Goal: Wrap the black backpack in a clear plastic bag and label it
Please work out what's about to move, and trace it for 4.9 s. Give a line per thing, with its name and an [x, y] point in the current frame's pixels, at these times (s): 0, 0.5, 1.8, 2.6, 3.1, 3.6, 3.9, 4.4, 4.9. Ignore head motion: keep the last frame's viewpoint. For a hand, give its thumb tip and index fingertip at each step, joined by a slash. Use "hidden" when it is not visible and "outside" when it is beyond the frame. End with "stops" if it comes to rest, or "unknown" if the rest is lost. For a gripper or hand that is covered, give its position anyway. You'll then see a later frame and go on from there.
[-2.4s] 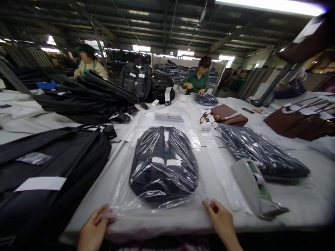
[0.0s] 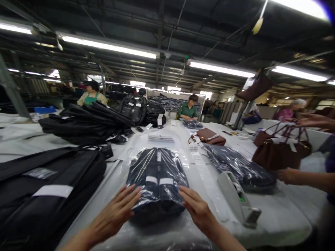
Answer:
right hand: [188, 207]/[181, 197] [170, 214]/[163, 207] unknown

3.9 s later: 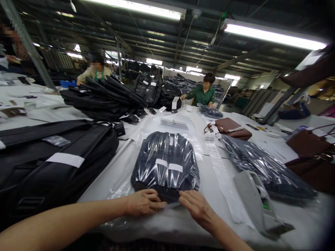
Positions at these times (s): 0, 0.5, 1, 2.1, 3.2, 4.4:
clear plastic bag: [164, 173] [164, 169] [165, 170] [165, 171] [169, 163] [168, 164]
left hand: [153, 215]/[160, 215] [156, 216]/[160, 213] [159, 211]/[158, 212] [132, 223]/[142, 209] [142, 176]/[145, 177] [144, 169]/[142, 176]
right hand: [185, 204]/[179, 203] [184, 189]/[181, 191] [184, 192]/[180, 190] [186, 192]/[181, 189] [191, 183]/[187, 185] [183, 181]/[179, 180]

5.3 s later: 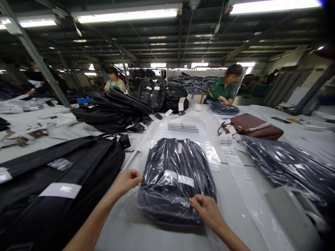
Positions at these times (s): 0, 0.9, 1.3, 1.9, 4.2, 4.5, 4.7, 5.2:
clear plastic bag: [175, 180] [176, 179] [176, 179] [175, 178] [170, 171] [174, 177] stops
piece of clear tape: hidden hidden hidden hidden outside outside [237, 213] [193, 198]
left hand: [142, 180]/[140, 183] [184, 204]/[187, 189] [183, 204]/[186, 189] [184, 203]/[187, 191] [181, 202]/[192, 200] [184, 206]/[194, 201] [185, 209]/[195, 202] [186, 212]/[194, 203]
right hand: [191, 199]/[194, 210] outside/[223, 223] [227, 207]/[226, 218] [211, 224]/[201, 213] outside outside [236, 211]/[234, 219] [197, 204]/[198, 200]

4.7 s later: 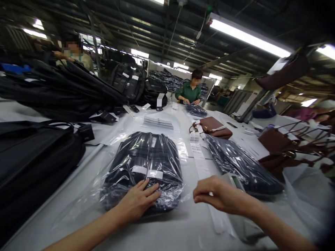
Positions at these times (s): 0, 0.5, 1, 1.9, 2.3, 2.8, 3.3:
piece of clear tape: [194, 199] [160, 191] [161, 176] hidden hidden hidden hidden
left hand: [151, 203]/[161, 195] [152, 206]/[160, 195] [151, 204]/[161, 195] [137, 184]/[141, 174] outside/[57, 213] [66, 197]/[75, 204] [69, 193]/[76, 205]
right hand: [194, 197]/[191, 204] [163, 196]/[164, 192] [162, 164]/[162, 170] [140, 204]/[142, 174] [136, 206]/[133, 193] [134, 207]/[136, 199] [139, 190]/[140, 198]

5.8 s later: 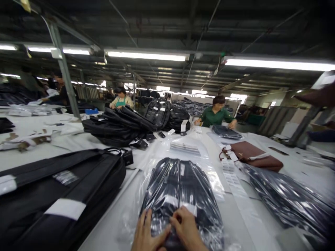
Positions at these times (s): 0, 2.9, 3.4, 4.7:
clear plastic bag: [180, 204] [177, 213] [163, 209] [155, 197]
piece of clear tape: hidden outside [152, 225] [153, 221]
left hand: [154, 242]/[168, 228] [159, 248]/[172, 231] outside/[172, 229] [153, 247]/[161, 235]
right hand: [173, 219]/[173, 224] outside [158, 225]/[156, 233] [154, 230]/[156, 218]

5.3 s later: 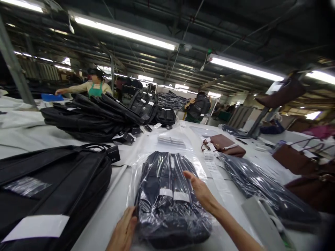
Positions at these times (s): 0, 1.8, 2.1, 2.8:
black backpack: [171, 197] [193, 225] [193, 225] [198, 209]
clear plastic bag: [171, 197] [195, 224] [195, 224] [198, 208]
left hand: [131, 218]/[133, 207] [207, 233]/[204, 224] [166, 196]/[161, 188] [148, 196]/[136, 189]
right hand: [191, 178]/[183, 173] [224, 202]/[206, 206] [208, 206]/[200, 204] [210, 205]/[215, 200]

